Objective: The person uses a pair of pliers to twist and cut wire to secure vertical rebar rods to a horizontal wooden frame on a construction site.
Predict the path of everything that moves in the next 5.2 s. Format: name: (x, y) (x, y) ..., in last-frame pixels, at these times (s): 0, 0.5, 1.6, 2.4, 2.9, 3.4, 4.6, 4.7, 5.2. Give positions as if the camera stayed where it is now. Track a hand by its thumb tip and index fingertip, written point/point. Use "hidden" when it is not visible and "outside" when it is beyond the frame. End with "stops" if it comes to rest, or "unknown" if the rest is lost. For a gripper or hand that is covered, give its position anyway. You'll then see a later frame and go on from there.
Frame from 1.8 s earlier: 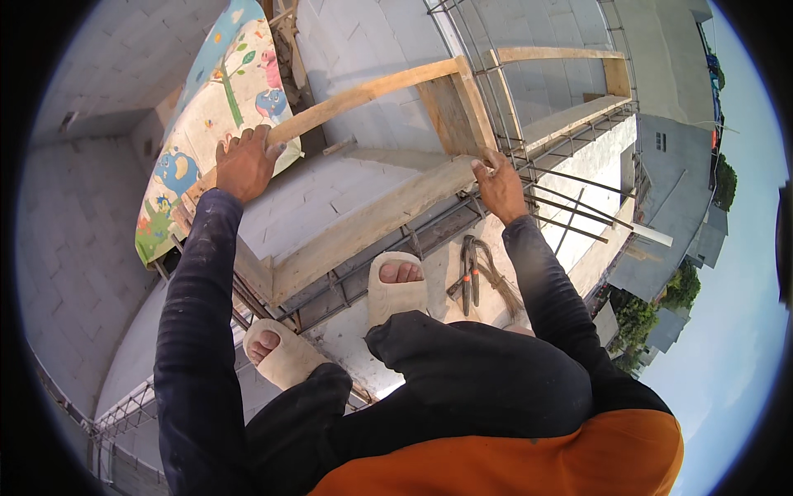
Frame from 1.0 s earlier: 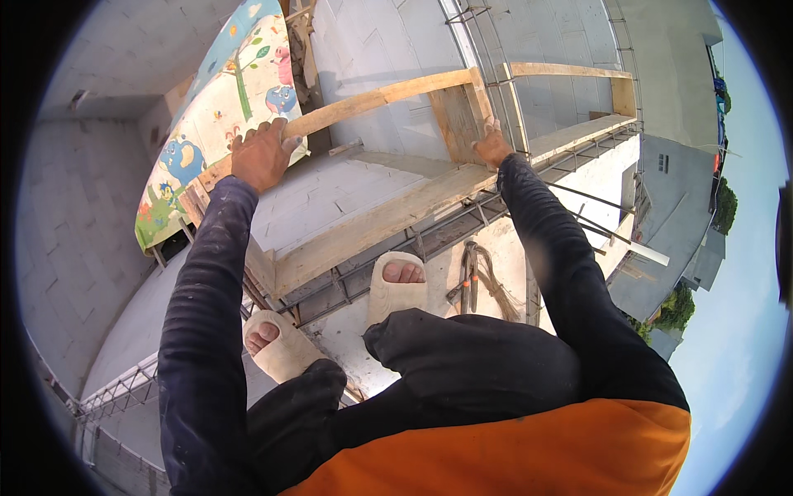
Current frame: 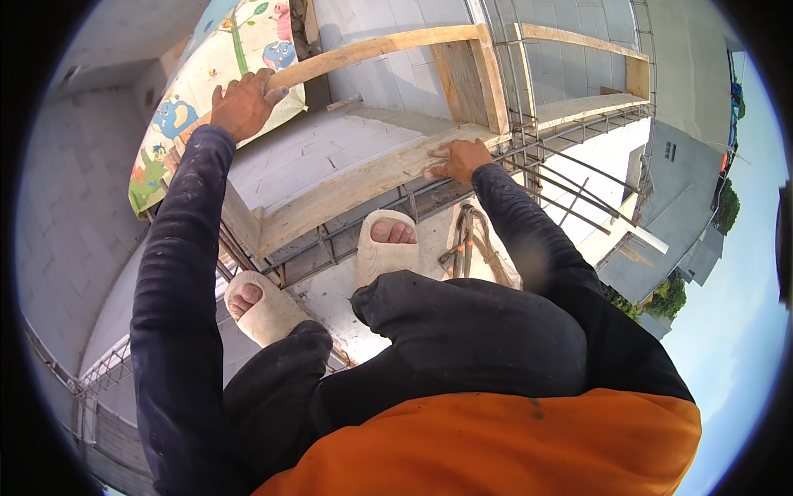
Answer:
wooden formwork frame: (369, 47) (361, 50) (332, 52) (333, 47) (323, 46) (326, 45) (333, 48) (317, 55) (327, 68)
left hand: (284, 89)/(267, 74) (286, 88)/(268, 69) (189, 147)/(185, 108) (188, 138)/(187, 125) (182, 138)/(181, 118) (177, 141)/(178, 122) (172, 150)/(173, 131) (175, 149)/(174, 129) (168, 138)/(163, 110)
right hand: (427, 178)/(432, 154) (419, 174)/(427, 147) (439, 217)/(476, 199) (439, 209)/(472, 199) (442, 217)/(474, 200) (461, 228)/(486, 214) (450, 248)/(455, 252) (451, 248)/(457, 253) (464, 238)/(467, 248)

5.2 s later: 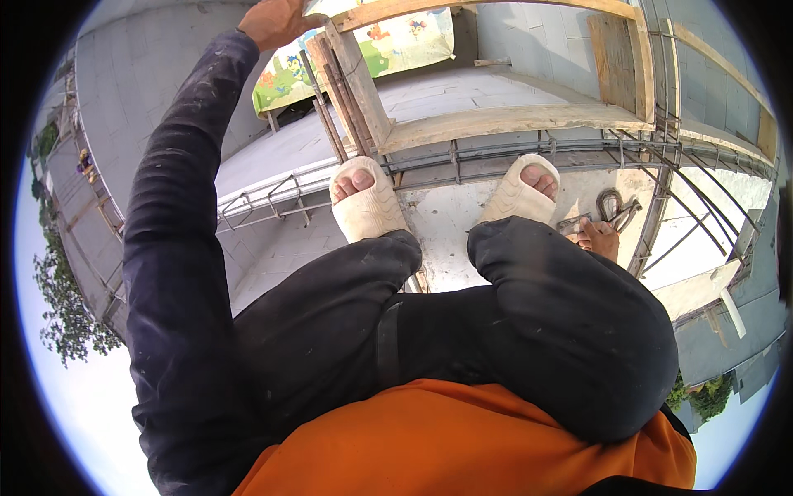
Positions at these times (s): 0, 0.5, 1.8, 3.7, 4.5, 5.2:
left hand: (318, 20)/outside (280, 119)/(276, 108) (324, 109)/(328, 98) (364, 99)/(361, 96) (370, 97)/(372, 101) (337, 97)/(331, 94)
right hand: (584, 219)/(583, 231) (589, 196)/(597, 207) (572, 149)/(580, 132) (567, 147)/(589, 134) (576, 152)/(583, 144) (557, 138)/(574, 138)

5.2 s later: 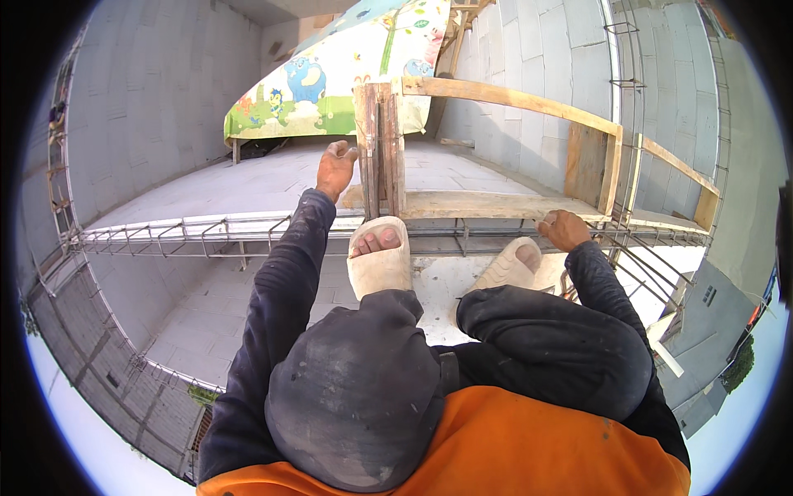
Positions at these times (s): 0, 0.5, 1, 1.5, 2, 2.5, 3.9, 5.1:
left hand: (354, 149)/(343, 144) (374, 145)/(357, 125) (372, 148)/(357, 126) (384, 152)/(364, 127) (393, 145)/(356, 128) (391, 143)/(353, 133) (367, 186)/(358, 171) (362, 188)/(359, 175)
right hand: (538, 224)/(548, 225) (526, 231)/(538, 221) (523, 227)/(541, 221) (525, 227)/(542, 218) (524, 231)/(541, 219) (524, 230)/(540, 224) (523, 227)/(536, 220) (509, 208)/(518, 202)

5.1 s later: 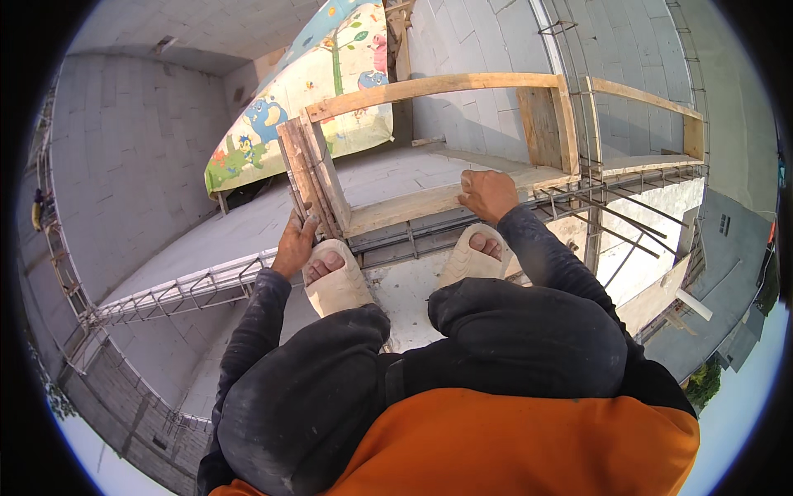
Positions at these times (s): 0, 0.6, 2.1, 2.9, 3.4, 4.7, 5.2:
left hand: (311, 217)/(309, 205) (323, 211)/(328, 205) (325, 210)/(333, 204) (324, 210)/(332, 205) (319, 212)/(324, 207) (303, 202)/(302, 194) (314, 184)/(308, 181)
right hand: (459, 198)/(469, 188) (459, 204)/(478, 199) (468, 203)/(481, 203) (465, 201)/(481, 203) (460, 202)/(479, 204) (457, 204)/(472, 202) (456, 207)/(468, 206)

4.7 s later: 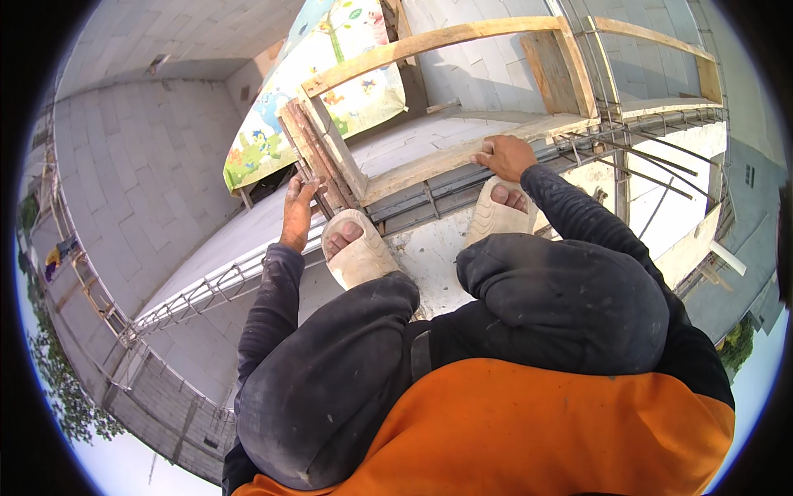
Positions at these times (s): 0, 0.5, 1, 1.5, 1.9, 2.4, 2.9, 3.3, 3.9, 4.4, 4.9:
left hand: (315, 178)/(314, 171) (324, 158)/(318, 157) (327, 160)/(319, 162) (291, 179)/(286, 170) (216, 225)/(229, 220) (331, 209)/(334, 197) (339, 221)/(349, 199) (386, 225)/(387, 195) (389, 236)/(389, 200) (388, 236)/(392, 203) (391, 237)/(394, 204)
right hand: (475, 159)/(490, 157) (474, 163)/(487, 161) (475, 163)/(488, 162) (513, 133)/(518, 134) (512, 123)/(516, 129) (516, 125)/(522, 129) (513, 146)/(523, 137) (502, 144)/(508, 126) (450, 172)/(458, 159) (428, 154)/(437, 128) (436, 177)/(454, 156)

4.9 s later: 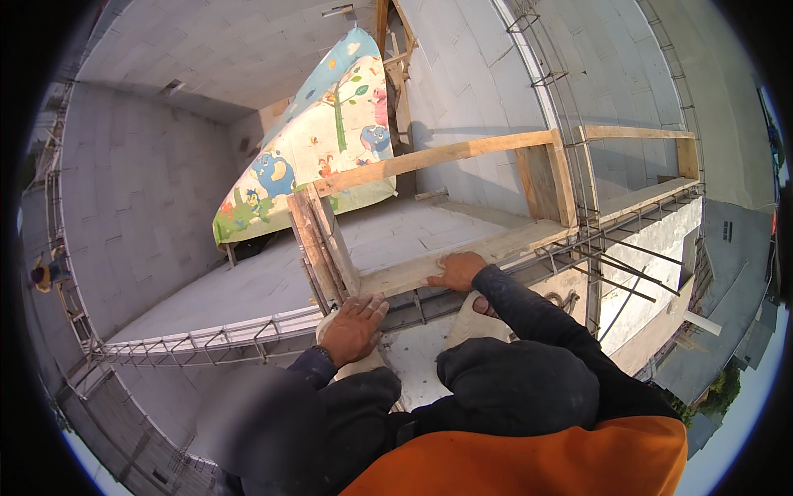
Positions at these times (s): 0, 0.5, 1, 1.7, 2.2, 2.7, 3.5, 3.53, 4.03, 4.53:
left hand: (379, 333)/(384, 304) (385, 330)/(388, 301) (379, 331)/(383, 302) (392, 322)/(391, 300) (394, 317)/(393, 297) (387, 318)/(387, 305) (311, 477)/(291, 435) (313, 475)/(296, 434) (382, 487)/(344, 448) outside
right hand: (424, 281)/(441, 259) (441, 275)/(453, 253) (467, 287)/(468, 269) (483, 272)/(487, 250) (494, 271)/(499, 252) (506, 275)/(510, 264) (514, 288)/(517, 287) (516, 290)/(519, 289) (541, 468)/(559, 386) outside/(637, 479)

